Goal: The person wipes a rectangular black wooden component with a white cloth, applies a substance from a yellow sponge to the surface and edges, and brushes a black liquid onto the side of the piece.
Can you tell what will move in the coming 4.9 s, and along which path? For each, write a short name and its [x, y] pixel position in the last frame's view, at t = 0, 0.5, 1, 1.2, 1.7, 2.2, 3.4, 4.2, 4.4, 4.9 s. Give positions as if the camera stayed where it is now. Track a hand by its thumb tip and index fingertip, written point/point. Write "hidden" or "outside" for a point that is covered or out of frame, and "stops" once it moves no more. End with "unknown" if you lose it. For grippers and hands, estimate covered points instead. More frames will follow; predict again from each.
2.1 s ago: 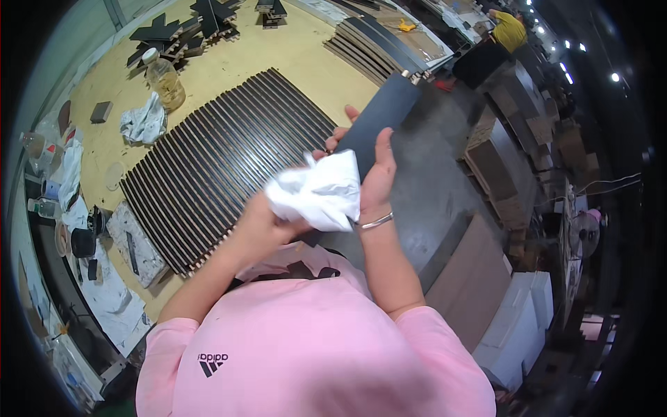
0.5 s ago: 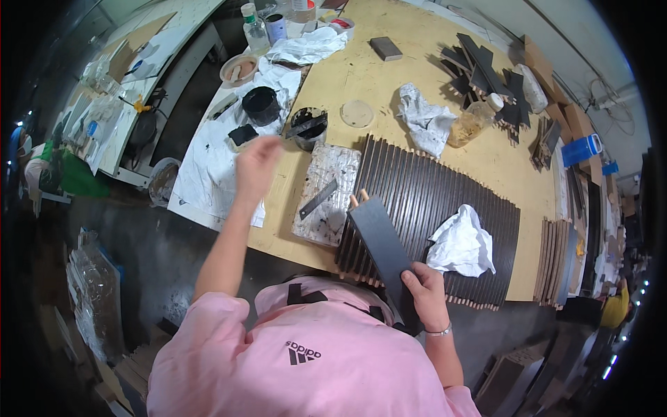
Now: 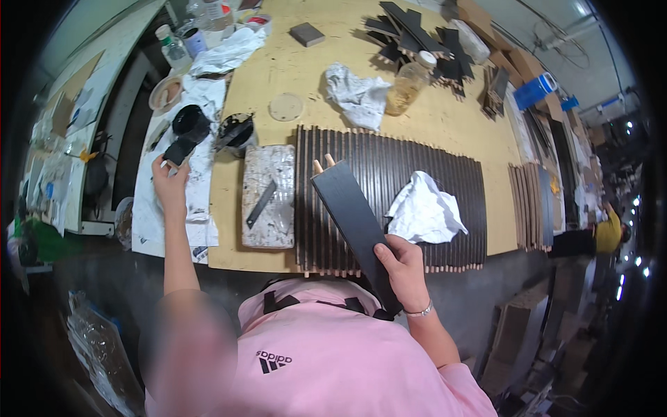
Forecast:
black wooden slat with dowels: [360, 229] [380, 233] [386, 243] [389, 247] [402, 252] [408, 256] [400, 262] [398, 274] [398, 274] [409, 261]
yellow sponge with black stain: [178, 151] [301, 184] [369, 250] [335, 198] [376, 248] [393, 284] [360, 216] [370, 229] [362, 213] [246, 155]
left hand: [186, 165]/[168, 153] [288, 207]/[277, 176] [358, 264]/[362, 252] [333, 215]/[327, 196] [370, 261]/[371, 243] [383, 294]/[396, 280] [331, 220]/[357, 214] [347, 225]/[371, 216] [345, 218]/[367, 209] [242, 168]/[236, 141]
right hand: [375, 246]/[373, 248] [396, 254]/[392, 250] [398, 264]/[393, 268] [401, 267]/[395, 270] [412, 276]/[412, 268] [417, 276]/[420, 270] [412, 282]/[413, 276] [405, 289]/[419, 282] [405, 290]/[418, 283] [417, 278]/[416, 277]

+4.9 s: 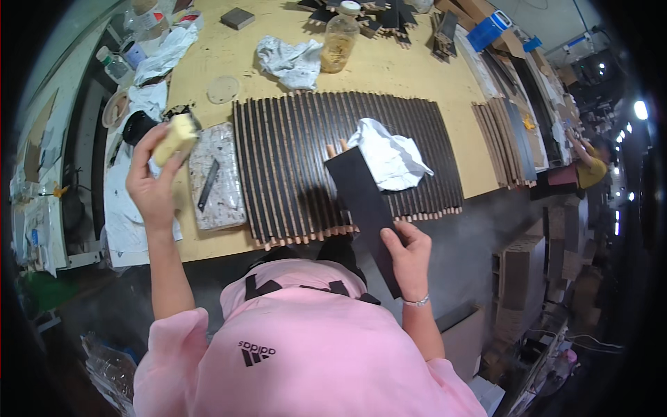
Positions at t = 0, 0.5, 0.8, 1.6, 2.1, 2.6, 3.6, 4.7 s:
white wiping cloth: [392, 155] [392, 155] [392, 155] [392, 155] [397, 160] [432, 210] [432, 158] [424, 149]
black wooden slat with dowels: [370, 214] [354, 216] [349, 228] [410, 178] [437, 162] [470, 155] [462, 188] [512, 139]
yellow sponge with black stain: [175, 141] [153, 175] [299, 192] [151, 186] [137, 178] stops
left hand: [176, 155]/[164, 130] [155, 183]/[145, 166] [286, 209]/[308, 191] [145, 186]/[140, 165] [373, 183]/[394, 159] [374, 231]/[389, 235] [377, 159]/[386, 150] [361, 163]/[368, 153]
right hand: [383, 230]/[383, 230] [370, 231]/[374, 226] [353, 234]/[367, 224] [415, 191]/[410, 190] [444, 168]/[443, 162] [471, 168]/[469, 162] [470, 189]/[458, 176] [515, 129]/[515, 126]

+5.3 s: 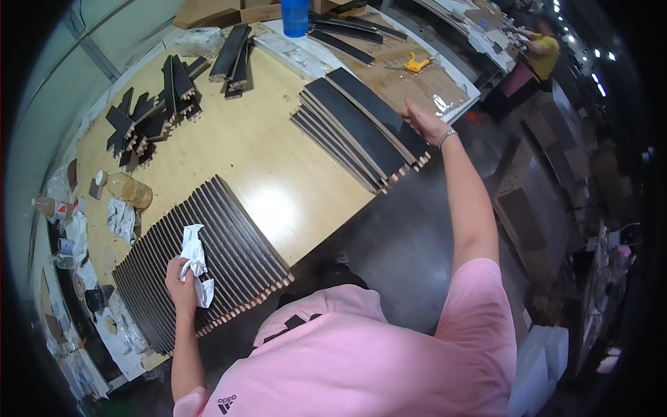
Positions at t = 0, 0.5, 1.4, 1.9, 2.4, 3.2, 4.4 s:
white wiping cloth: [195, 261] [186, 266] [178, 262] [181, 260] [188, 257] [190, 258] [187, 265]
black wooden slat with dowels: [380, 112] [366, 121] [362, 131] [351, 134] [345, 135] [309, 156] [309, 156]
stack of black wooden slats: [361, 129] [354, 131] [346, 139] [334, 143] [333, 144] [298, 170] [299, 169]
left hand: [189, 274]/[188, 266] [183, 283]/[178, 272] [178, 281]/[171, 273] [182, 284]/[174, 274] [188, 281]/[181, 271] [193, 276]/[186, 269] [252, 181]/[264, 175]
right hand: [402, 97]/[392, 113] [379, 109]/[371, 132] [399, 158]/[388, 164] [373, 147]/[356, 163] [353, 112]/[329, 132] [312, 127]/[294, 146] [314, 122]/[296, 143]

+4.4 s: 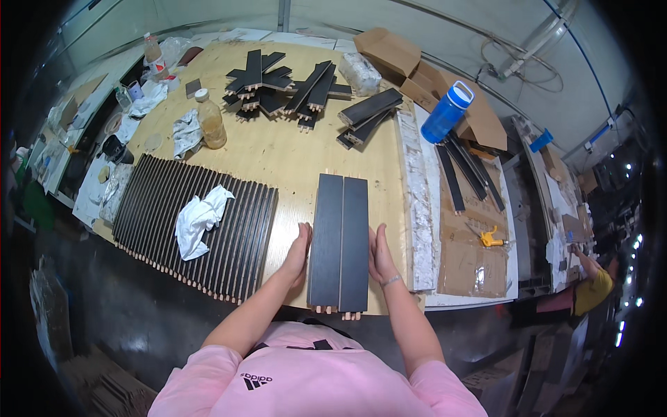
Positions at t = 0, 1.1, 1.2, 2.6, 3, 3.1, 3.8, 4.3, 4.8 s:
white wiping cloth: [201, 220] [201, 220] [201, 220] [219, 214] [207, 220] [234, 265] [232, 258] [222, 252] [193, 214]
black wooden slat with dowels: [268, 245] [268, 245] [268, 245] [297, 241] [275, 244] [263, 234] [274, 219] [280, 200] [251, 206]
left hand: [301, 219]/[313, 221] [306, 252]/[321, 251] [307, 253]/[322, 252] [223, 238]/[225, 212] [199, 239]/[212, 223] [214, 256]/[233, 250] [216, 275]/[227, 277] [216, 268]/[224, 268] [156, 218]/[159, 212]
right hand: [383, 223]/[356, 223] [369, 249]/[338, 249] [370, 250]/[343, 249] [296, 257]/[296, 269] [276, 263]/[273, 245] [270, 261]/[260, 247] [289, 228]/[262, 220] [294, 219]/[268, 208] [231, 232]/[232, 220]

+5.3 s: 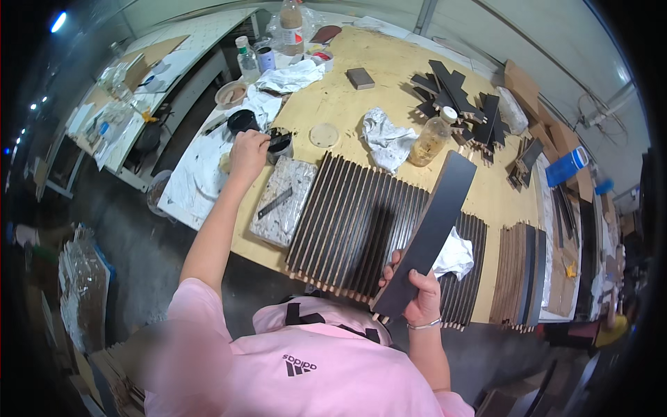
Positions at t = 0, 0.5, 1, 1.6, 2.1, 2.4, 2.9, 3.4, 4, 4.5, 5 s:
black wooden slat with dowels: [430, 236] [423, 238] [415, 245] [410, 251] [408, 253] [406, 254] [426, 236] [455, 253] [462, 266] [464, 273] [468, 275]
black-coated metal blade: [276, 140] [270, 133] [279, 141] [278, 140] [279, 139] [269, 140] [297, 159] [379, 275] [393, 278] [400, 284] [401, 285]
left hand: [267, 145]/[267, 140] [265, 138]/[261, 139] [271, 147]/[271, 145] [274, 146]/[270, 144] [274, 148]/[271, 145] [261, 141]/[259, 142] [280, 156]/[281, 160] [345, 285]/[354, 275] [348, 281]/[365, 270] [354, 283]/[372, 274] [358, 284]/[374, 275]
right hand: [416, 273]/[405, 255] [402, 270]/[396, 256] [397, 273]/[393, 260] [393, 276]/[390, 265] unknown

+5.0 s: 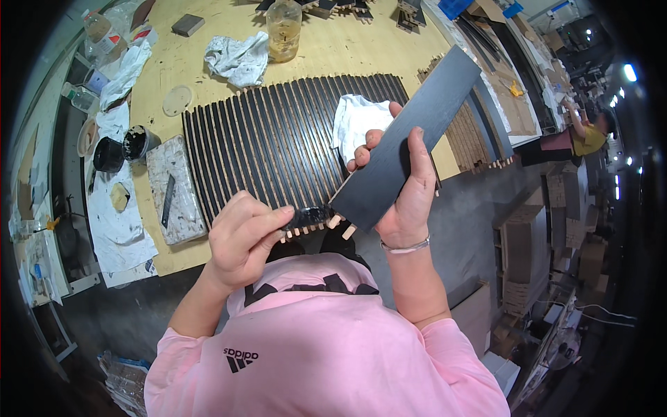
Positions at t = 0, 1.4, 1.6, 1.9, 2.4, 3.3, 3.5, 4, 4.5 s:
black wooden slat with dowels: [404, 140] [401, 132] [393, 128] [381, 126] [366, 128] [370, 134] [356, 136] [322, 178] [329, 181]
black-coated metal blade: [306, 216] [339, 234] [339, 230] [339, 232] [327, 240] [133, 143] stops
left hand: [282, 228]/[288, 210] [314, 247]/[326, 227] [313, 243]/[327, 224] [312, 243]/[328, 226] [298, 242]/[311, 225] [138, 146]/[133, 134] [224, 151]/[231, 134] [283, 201]/[287, 184] [105, 177]/[99, 173]
right hand: [421, 131]/[392, 109] [420, 129]/[384, 109] [426, 131]/[375, 110] [421, 131]/[360, 113] [411, 126]/[347, 115] [381, 134]/[353, 120] [370, 130]/[343, 114] [368, 202]/[365, 160] [362, 207]/[363, 212]

